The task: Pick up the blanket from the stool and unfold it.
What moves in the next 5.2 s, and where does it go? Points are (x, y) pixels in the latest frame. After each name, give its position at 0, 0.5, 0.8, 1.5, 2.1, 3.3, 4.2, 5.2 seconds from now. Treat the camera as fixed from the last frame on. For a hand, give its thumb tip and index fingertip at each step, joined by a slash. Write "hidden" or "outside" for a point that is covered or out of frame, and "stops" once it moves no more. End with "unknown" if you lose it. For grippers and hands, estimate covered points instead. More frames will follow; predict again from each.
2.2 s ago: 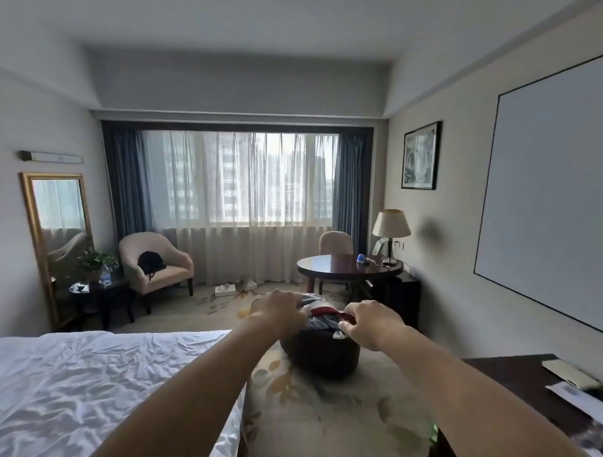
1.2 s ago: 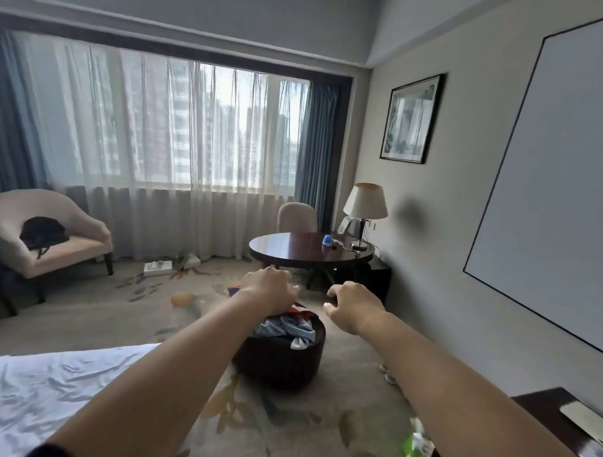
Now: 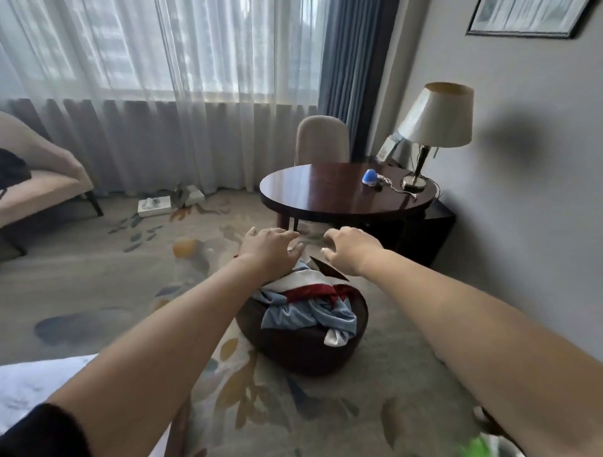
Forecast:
red, blue and grey striped blanket: (301, 294) (301, 294) (301, 294) (301, 294) (287, 286) (190, 215) hidden hidden
left hand: (303, 244)/(298, 234) (296, 238)/(298, 230) (301, 242)/(302, 237) (298, 278)/(298, 270) (275, 278)/(277, 277) (72, 179)/(73, 171) unknown
right hand: (322, 248)/(327, 239) (313, 231)/(317, 226) (325, 230)/(326, 226) (310, 270)/(306, 262) (297, 281)/(295, 277) (136, 155)/(147, 156) unknown

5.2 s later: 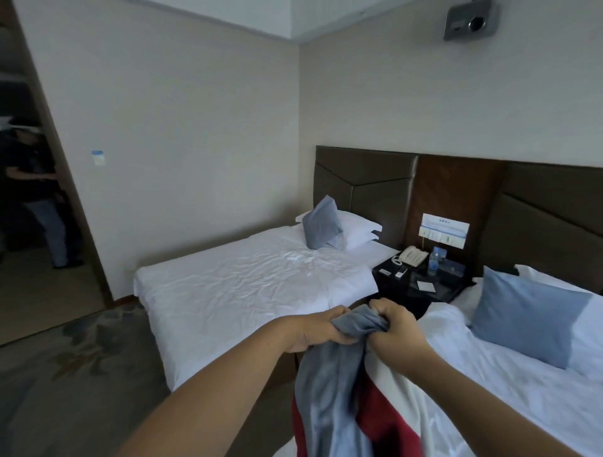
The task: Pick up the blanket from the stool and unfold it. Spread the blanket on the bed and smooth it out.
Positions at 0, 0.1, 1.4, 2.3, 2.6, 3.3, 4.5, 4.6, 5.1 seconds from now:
red, blue and grey striped blanket: (347, 391) (337, 383) (386, 349) (378, 336) (372, 321) (380, 419) outside stops
left hand: (366, 349)/(361, 332) (344, 373)/(355, 360) (377, 308)/(379, 287) (375, 245)/(404, 245) (353, 210)/(377, 191) (361, 337)/(399, 320) outside outside outside
right hand: (378, 342)/(378, 334) (375, 336)/(377, 326) (421, 296)/(418, 289) (434, 251)/(410, 243) (411, 216)/(403, 200) (456, 385)/(443, 353) outside outside outside

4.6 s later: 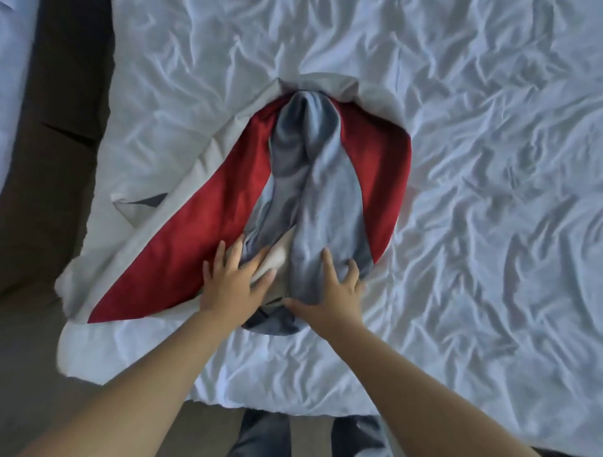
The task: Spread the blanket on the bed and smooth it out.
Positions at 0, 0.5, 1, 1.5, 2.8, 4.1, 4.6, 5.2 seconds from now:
red, blue and grey striped blanket: (292, 193) (291, 192) (305, 178) (301, 172) (277, 261) (223, 259) (111, 227) (189, 200)
left hand: (271, 273)/(265, 252) (234, 264)/(236, 244) (302, 299)/(289, 262) (238, 289)/(250, 249) (203, 310)/(209, 289) (1, 271)/(2, 275) outside (127, 243)/(117, 222)
right hand: (287, 302)/(327, 248) (424, 299)/(412, 284) (339, 289)/(332, 245) (472, 346)/(480, 332) (184, 280)/(170, 266) (131, 274)/(105, 249) (58, 176)/(56, 173) (119, 250)/(127, 212)

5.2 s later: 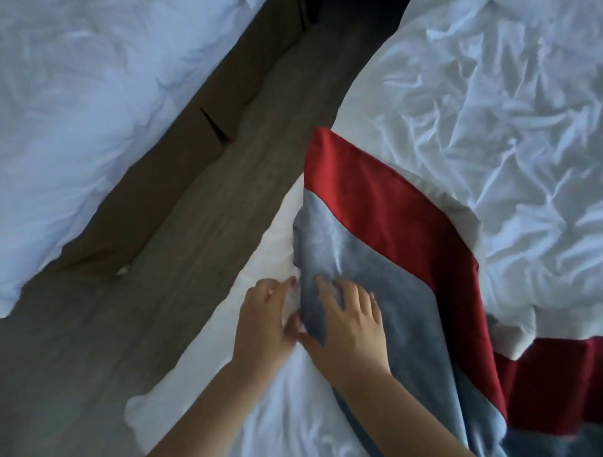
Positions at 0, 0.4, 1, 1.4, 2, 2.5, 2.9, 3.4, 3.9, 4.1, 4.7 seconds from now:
red, blue and grey striped blanket: (419, 316) (425, 331) (348, 334) (347, 334) (337, 322) (403, 351) (447, 384) (452, 395) (436, 405) (455, 418) (458, 415)
left hand: (298, 317)/(296, 285) (319, 256)/(328, 260) (164, 272)/(144, 254) (195, 349)/(190, 362) (201, 297)/(194, 285) (323, 435)/(329, 410) (312, 412)/(328, 404) (321, 434)/(321, 429) outside (365, 425)/(346, 424) (378, 260)/(384, 238)
right hand: (300, 332)/(321, 284) (353, 296)/(340, 264) (265, 350)/(258, 316) (271, 342)/(264, 319) (248, 313)/(241, 297) (353, 375)/(341, 375) (378, 455)/(379, 428) outside/(388, 455) outside (347, 455)/(349, 453) (433, 300)/(439, 292)

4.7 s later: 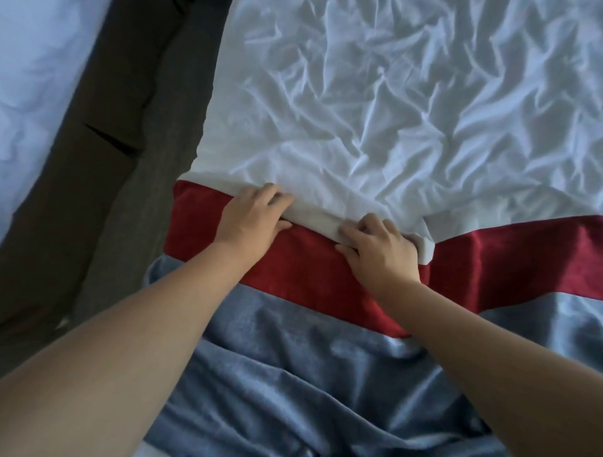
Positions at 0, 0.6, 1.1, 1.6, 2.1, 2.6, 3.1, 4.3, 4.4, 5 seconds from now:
red, blue and grey striped blanket: (386, 344) (365, 330) (338, 322) (303, 278) (320, 294) (424, 314) (455, 312) (436, 274) (436, 275) (454, 280)
left hand: (284, 225)/(283, 201) (277, 212)/(273, 203) (241, 199)/(252, 197) (229, 130)/(228, 142) (264, 203)/(258, 170) (409, 239)/(415, 221) (423, 226)/(409, 211) (408, 178)/(392, 173) (401, 174)/(375, 185) (436, 236)/(433, 210)
right hand: (342, 246)/(348, 237) (340, 215)/(343, 226) (306, 203)/(314, 207) (303, 144)/(317, 168) (339, 225)/(318, 190) (458, 253)/(441, 232) (475, 219)/(468, 219) (548, 176)/(535, 172) (546, 185)/(538, 183) (497, 238)/(483, 204)

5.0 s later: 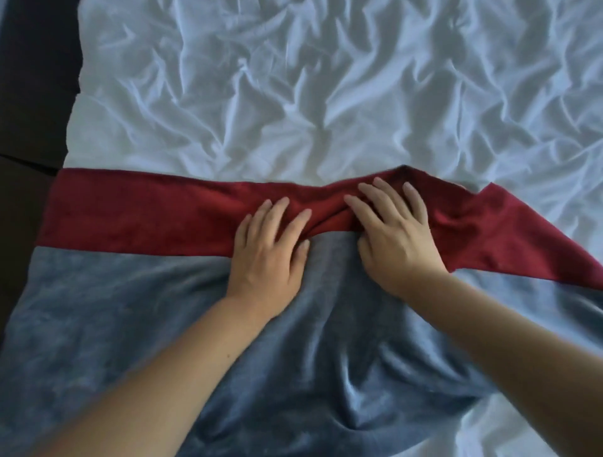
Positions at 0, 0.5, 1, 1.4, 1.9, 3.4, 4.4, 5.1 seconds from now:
red, blue and grey striped blanket: (325, 287) (329, 294) (329, 313) (328, 329) (355, 316) (408, 384) (591, 445) (566, 452)
left hand: (301, 242)/(301, 212) (342, 452)/(337, 393) (320, 440)/(313, 428) outside/(343, 446) (350, 405)/(327, 364) outside outside outside
right hand: (369, 235)/(355, 199) (366, 435)/(363, 376) (404, 428)/(387, 419) (395, 420)/(405, 389) (404, 360)/(390, 339) outside outside outside

